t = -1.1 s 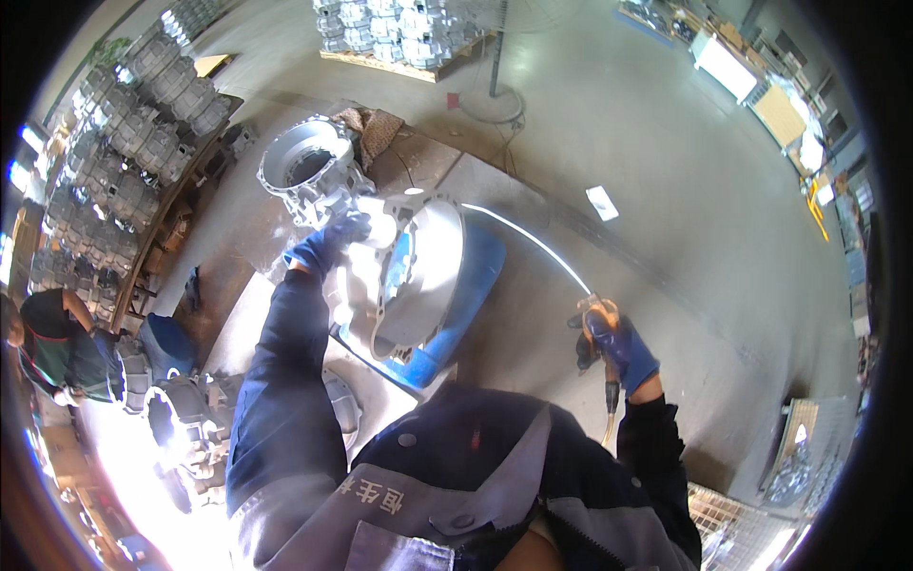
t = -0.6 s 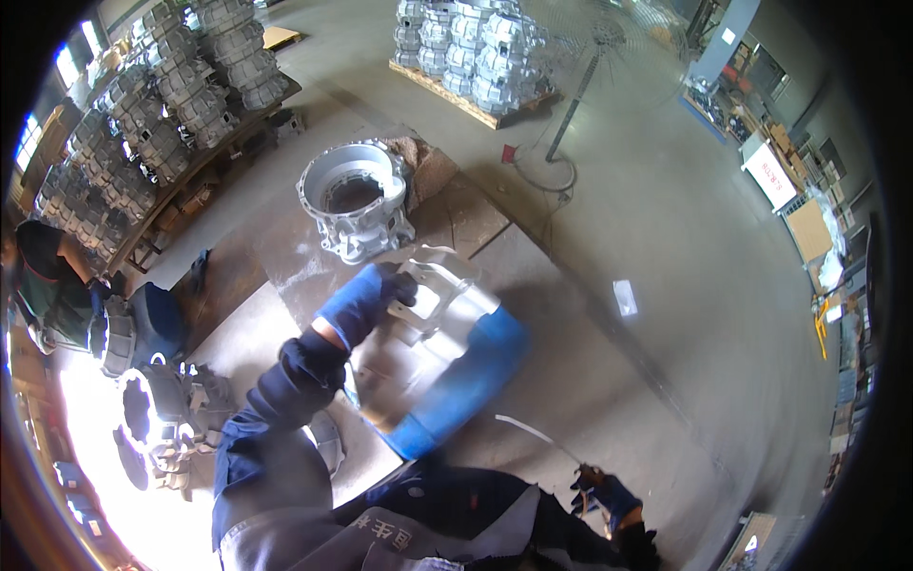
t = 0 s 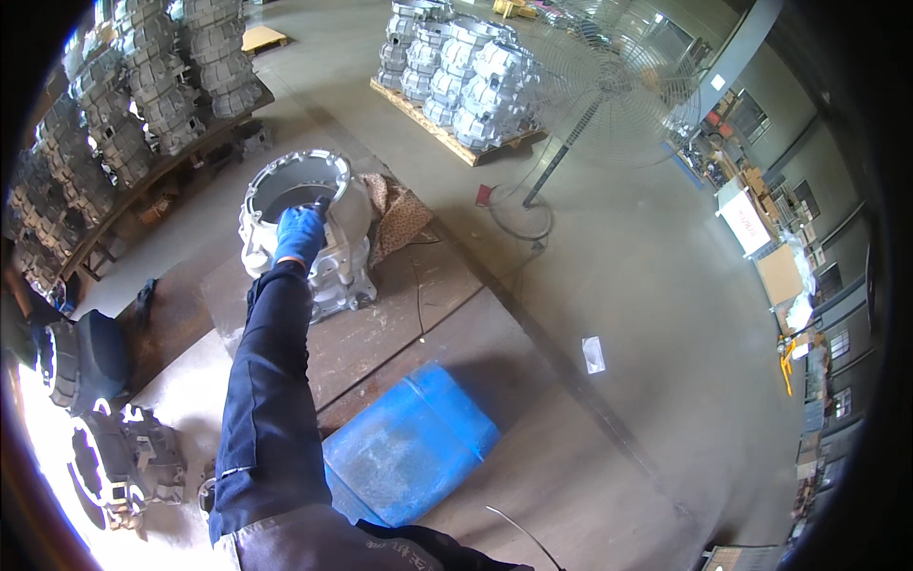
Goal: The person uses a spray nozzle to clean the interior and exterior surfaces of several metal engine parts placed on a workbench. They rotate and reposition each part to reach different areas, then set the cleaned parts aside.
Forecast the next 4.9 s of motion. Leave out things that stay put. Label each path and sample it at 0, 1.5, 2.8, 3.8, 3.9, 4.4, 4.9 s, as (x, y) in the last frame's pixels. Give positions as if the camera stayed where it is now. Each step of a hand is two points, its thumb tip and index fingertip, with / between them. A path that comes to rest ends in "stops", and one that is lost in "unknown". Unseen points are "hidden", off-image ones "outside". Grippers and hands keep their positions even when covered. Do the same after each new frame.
air spray gun with orange handle and long nozzle: (542, 550) (542, 535) outside outside outside (446, 565) (520, 531)
silver cast metal engine housing: hidden (245, 501) (397, 455) (404, 478) (404, 478) (404, 478) (400, 454)
left hand: (316, 217)/(324, 205) (286, 504)/(276, 501) (482, 457)/(463, 443) (319, 560)/(308, 547) (320, 557)/(310, 544) (322, 510)/(306, 488) (357, 470)/(367, 451)
right hand: (529, 530)/(527, 529) (532, 542)/(529, 529) outside outside outside outside/(456, 559) (511, 541)/(525, 532)

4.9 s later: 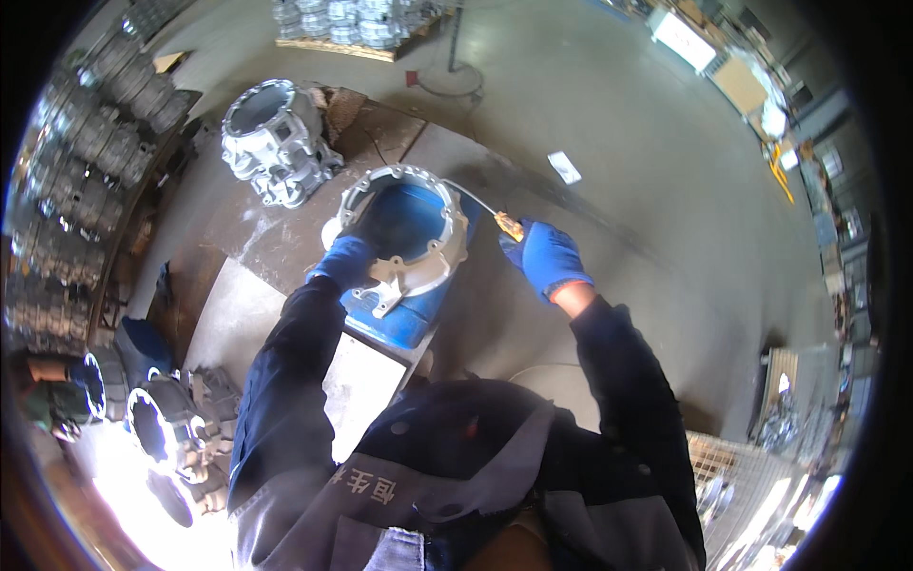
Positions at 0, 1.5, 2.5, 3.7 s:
air spray gun with orange handle and long nozzle: (509, 227) (537, 354) (525, 363) (529, 373)
silver cast metal engine housing: (399, 236) (416, 243) (417, 243) (406, 240)
left hand: (374, 274)/(376, 253) (415, 275)/(397, 264) (422, 274)/(402, 265) (407, 259)/(401, 256)
right hand: (504, 236)/(518, 233) (529, 357)/(522, 354) (516, 365)/(508, 360) (519, 382)/(509, 378)

